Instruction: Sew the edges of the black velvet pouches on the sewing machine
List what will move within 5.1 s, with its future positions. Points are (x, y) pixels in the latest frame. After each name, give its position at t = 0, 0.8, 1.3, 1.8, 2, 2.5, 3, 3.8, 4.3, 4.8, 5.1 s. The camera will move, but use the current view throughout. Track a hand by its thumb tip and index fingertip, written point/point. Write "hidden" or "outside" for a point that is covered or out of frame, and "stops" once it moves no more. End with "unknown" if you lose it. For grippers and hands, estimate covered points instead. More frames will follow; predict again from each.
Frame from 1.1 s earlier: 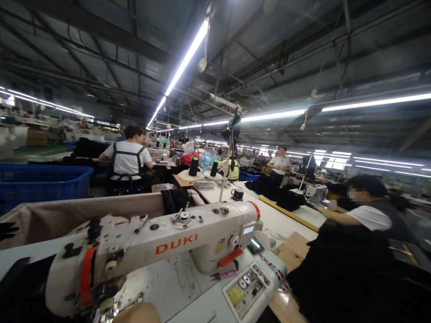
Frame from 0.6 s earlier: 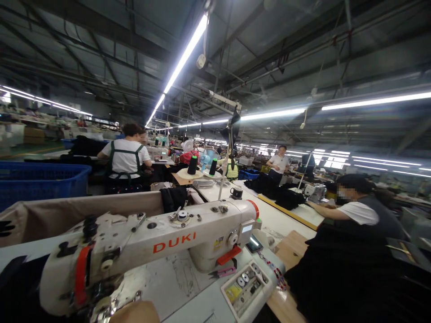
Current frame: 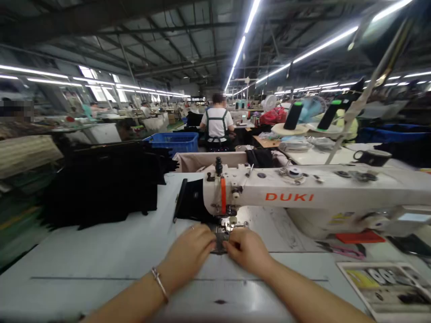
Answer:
black velvet pouch: (191, 201) (183, 243) (183, 251) (186, 251) (190, 250) (192, 248) (203, 242) (203, 240) (195, 240) (189, 233) (191, 224)
left hand: (217, 246)/(222, 245) (208, 239)/(218, 233) (209, 246)/(221, 235) (213, 248)/(224, 235) (216, 249)/(225, 236) (215, 248)/(224, 235) (220, 317)/(229, 279) (221, 302)/(227, 285) (225, 303)/(226, 284) (219, 294)/(225, 277) (214, 271)/(222, 261)
right hand: (228, 242)/(235, 251) (228, 245)/(236, 253) (228, 246)/(237, 254) (227, 247)/(236, 255) (230, 246)/(226, 244) (229, 250)/(222, 249) (244, 291)/(235, 302) (243, 284)/(238, 299) (242, 278)/(226, 273) (237, 269)/(220, 262) (236, 256)/(220, 249)

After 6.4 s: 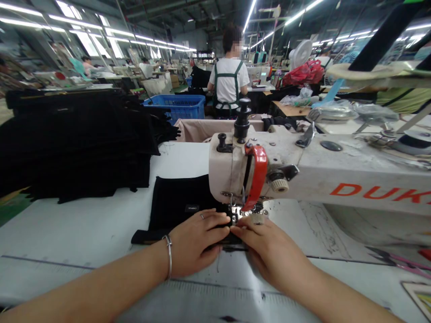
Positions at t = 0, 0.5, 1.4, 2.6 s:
black velvet pouch: (185, 208) (187, 193) stops
left hand: (218, 245)/(234, 233) (219, 226)/(227, 221) (224, 227)/(228, 231) (227, 218)/(230, 221)
right hand: (252, 245)/(229, 230) (253, 234)/(241, 230) (237, 226)/(237, 223) (241, 228)/(233, 225)

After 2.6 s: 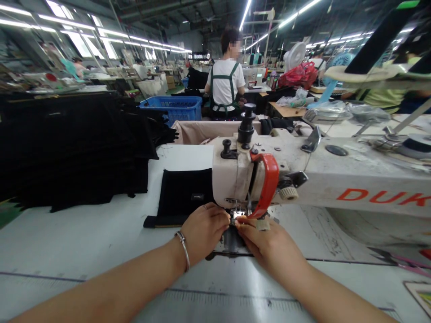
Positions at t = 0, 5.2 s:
black velvet pouch: (189, 197) outside
left hand: (229, 222)/(232, 225) outside

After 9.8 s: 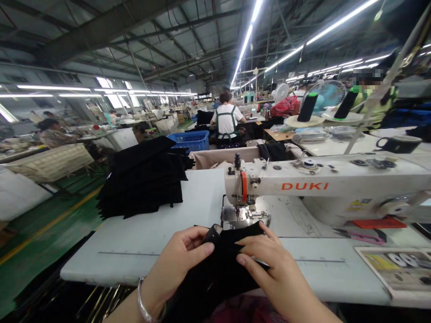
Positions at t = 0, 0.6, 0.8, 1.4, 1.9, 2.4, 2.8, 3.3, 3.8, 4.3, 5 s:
black velvet pouch: (219, 267) (219, 280) (220, 279) (198, 240) (206, 232) (206, 231) (206, 230) (207, 229) (209, 225) stops
left hand: (216, 246)/(220, 234) (216, 251)/(219, 243) (214, 249)/(216, 245) (229, 212)/(226, 209) (231, 226)/(240, 216) (232, 225)/(241, 216) (231, 224)/(240, 216) (233, 226)/(241, 218) (222, 255)/(241, 236) (225, 238)/(232, 230) (221, 248)/(231, 233)
right hand: (240, 257)/(239, 261) (248, 267)/(253, 274) (247, 272)/(250, 278) (230, 238)/(228, 239) (243, 234)/(235, 231) (243, 235)/(235, 232) (241, 235)/(233, 231) (244, 235)/(234, 232) (257, 221)/(256, 220) (254, 266)/(245, 256) (247, 262)/(241, 250)

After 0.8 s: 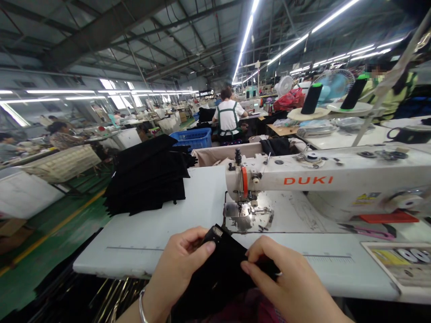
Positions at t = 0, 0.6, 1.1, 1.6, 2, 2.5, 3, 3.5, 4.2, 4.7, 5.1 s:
black velvet pouch: (221, 274) (202, 236) (208, 228) (208, 227) (209, 226) (209, 225) (211, 222) stops
left hand: (215, 244)/(218, 240) (231, 208)/(229, 205) (234, 223)/(242, 212) (234, 221)/(244, 212) (233, 220)/(242, 213) (236, 222)/(244, 214) (225, 251)/(243, 231) (227, 234)/(234, 226) (223, 244)/(233, 229) (214, 249)/(234, 241) (230, 233)/(248, 232)
right hand: (248, 266)/(251, 273) (233, 234)/(231, 235) (246, 230)/(238, 227) (245, 231)/(238, 228) (243, 231)/(236, 227) (246, 231)/(237, 228) (260, 217)/(258, 216) (257, 261)/(248, 251) (250, 258)/(243, 245) (253, 254)/(250, 258) (250, 258)/(249, 257)

